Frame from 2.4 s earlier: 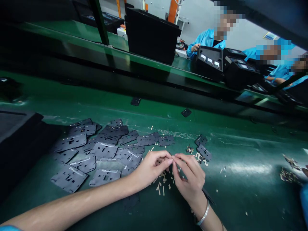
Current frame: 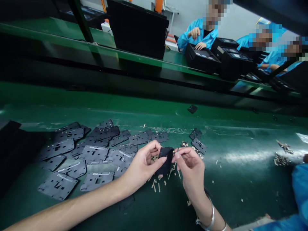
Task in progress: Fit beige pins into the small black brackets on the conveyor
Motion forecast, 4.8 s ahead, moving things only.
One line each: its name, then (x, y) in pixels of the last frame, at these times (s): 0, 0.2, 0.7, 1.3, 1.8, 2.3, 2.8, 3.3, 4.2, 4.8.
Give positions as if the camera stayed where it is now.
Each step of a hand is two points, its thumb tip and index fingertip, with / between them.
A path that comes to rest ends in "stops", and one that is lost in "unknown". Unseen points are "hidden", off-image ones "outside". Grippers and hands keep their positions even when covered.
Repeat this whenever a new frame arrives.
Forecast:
small black bracket: (165, 160) (165, 160) (165, 159) (164, 159) (164, 157) (166, 162) (165, 158) (164, 157) (156, 110) (156, 110)
left hand: (168, 157)/(160, 157) (168, 158)/(162, 158) (167, 158)/(165, 160) (166, 159)/(164, 162) (166, 159)/(166, 162) (169, 158)/(161, 156) (170, 166)/(169, 146) (165, 162)/(172, 145) (157, 127)/(162, 119) (167, 157)/(170, 157)
right hand: (176, 153)/(177, 156) (176, 153)/(176, 157) (175, 154)/(176, 157) (174, 154)/(175, 156) (174, 152)/(174, 151) (175, 154)/(176, 155) (173, 158)/(175, 159) (173, 163)/(175, 164) (175, 153)/(173, 152) (173, 150)/(172, 153)

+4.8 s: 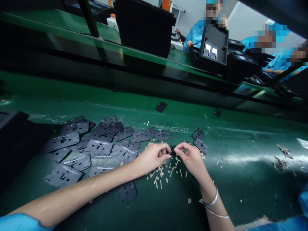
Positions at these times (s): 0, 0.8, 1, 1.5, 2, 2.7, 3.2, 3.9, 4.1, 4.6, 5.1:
tiny dark strip with beige backing: (173, 153) (174, 147) (176, 146) (170, 150) (170, 151) (166, 140) (169, 152) (169, 152) (168, 152) (169, 150) (169, 159)
left hand: (171, 155)/(172, 155) (169, 150)/(172, 153) (170, 148)/(166, 154) (172, 149)/(170, 154) (165, 152)/(170, 158) (165, 141)/(165, 145) (166, 152)/(169, 158) (165, 152)/(171, 156) (164, 153)/(169, 156) (170, 145)/(166, 151) (172, 158)/(166, 163)
right hand: (176, 148)/(175, 152) (179, 146)/(178, 146) (179, 146)/(178, 147) (174, 154)/(171, 152) (173, 156)/(169, 155) (176, 153)/(172, 155) (172, 157)/(168, 154) (172, 157)/(167, 155) (171, 157)/(167, 155) (176, 155)/(169, 155) (172, 161)/(171, 162)

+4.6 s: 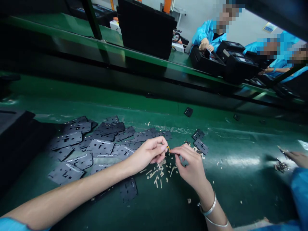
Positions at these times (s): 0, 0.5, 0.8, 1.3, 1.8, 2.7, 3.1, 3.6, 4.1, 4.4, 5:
small black bracket: (151, 95) (151, 95) (151, 95) (168, 91) (192, 162) (180, 161) (180, 160) (184, 162) (183, 158) (182, 159) (187, 158)
tiny dark strip with beige backing: (169, 150) (170, 159) (179, 153) (175, 151) (182, 148) (179, 151) (179, 151) (180, 151) hidden hidden hidden
left hand: (170, 145)/(166, 151) (173, 157)/(167, 163) (164, 116)/(166, 116) (167, 97)/(166, 97) (178, 157)/(173, 155) (174, 160)/(168, 162) (174, 161)/(168, 162) (177, 160)/(169, 158) (176, 164)/(175, 143) (172, 161)/(176, 143) (166, 155)/(178, 142)
right hand: (176, 154)/(170, 155) (173, 160)/(171, 161) (180, 155)/(181, 157) (179, 152)/(178, 156) (183, 149)/(184, 152) (179, 152)/(180, 155) (180, 152)/(180, 155) (181, 152)/(180, 153) (179, 156)/(182, 157) (177, 160)/(180, 160) (179, 156)/(179, 159)

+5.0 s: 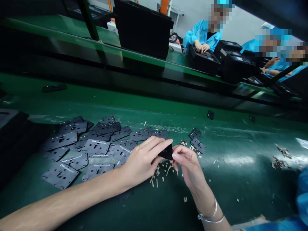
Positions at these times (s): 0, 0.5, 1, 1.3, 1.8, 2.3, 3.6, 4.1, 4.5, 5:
small black bracket: (166, 152) (163, 152) (162, 152) (160, 152) (161, 153) (162, 149) (168, 161) (172, 163) (156, 99) (146, 97)
left hand: (161, 153)/(173, 141) (160, 157)/(169, 139) (159, 158)/(167, 139) (157, 158)/(165, 140) (156, 159)/(166, 143) (161, 155)/(168, 138) (165, 167)/(174, 146) (166, 165)/(175, 145) (160, 106)/(156, 90) (152, 136)/(157, 133)
right hand: (173, 154)/(174, 158) (178, 149)/(177, 154) (175, 148)/(175, 154) (173, 151)/(173, 153) (172, 153)/(170, 158) (180, 148)/(177, 148) (182, 160)/(181, 160) (181, 146)/(178, 150) (181, 149)/(178, 151) (176, 154)/(173, 157)

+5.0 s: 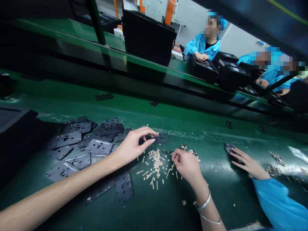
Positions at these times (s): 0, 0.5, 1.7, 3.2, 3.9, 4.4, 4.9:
tiny dark strip with beige backing: hidden (171, 154) (168, 151) (167, 155) stops
left hand: (155, 138)/(159, 136) (157, 151)/(160, 153) (170, 149)/(166, 158) (165, 157)/(168, 158) (163, 157)/(164, 163) (159, 157)/(160, 164) (165, 156)/(164, 163)
right hand: (176, 158)/(173, 160) (174, 152)/(173, 154) (173, 156)/(166, 152) (170, 156)/(169, 157) (168, 158)/(167, 161) (168, 157)/(167, 161) (169, 161)/(163, 159)

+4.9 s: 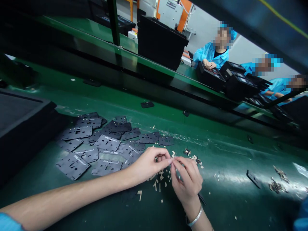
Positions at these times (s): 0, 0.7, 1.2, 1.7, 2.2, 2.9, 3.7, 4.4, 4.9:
small black bracket: (147, 105) (147, 105) (147, 105) (162, 107) (183, 151) (186, 162) (184, 161) stops
tiny dark strip with beige backing: (172, 159) (170, 164) (173, 162) (178, 161) (183, 162) (183, 160) (183, 160) (182, 158) (181, 157)
left hand: (172, 160)/(171, 166) (170, 156)/(168, 164) (172, 163)/(169, 171) (163, 107)/(162, 103) (176, 148)/(172, 144) (176, 168)/(174, 169) (176, 168)/(174, 170) (175, 168)/(175, 171) (176, 166)/(173, 167)
right hand: (175, 165)/(170, 162) (173, 164)/(173, 167) (174, 162)/(175, 165) (179, 160)/(180, 162) (186, 160)/(187, 164) (183, 162)/(184, 165) (183, 163)/(183, 165) (181, 161)/(182, 164) (185, 158)/(182, 156)

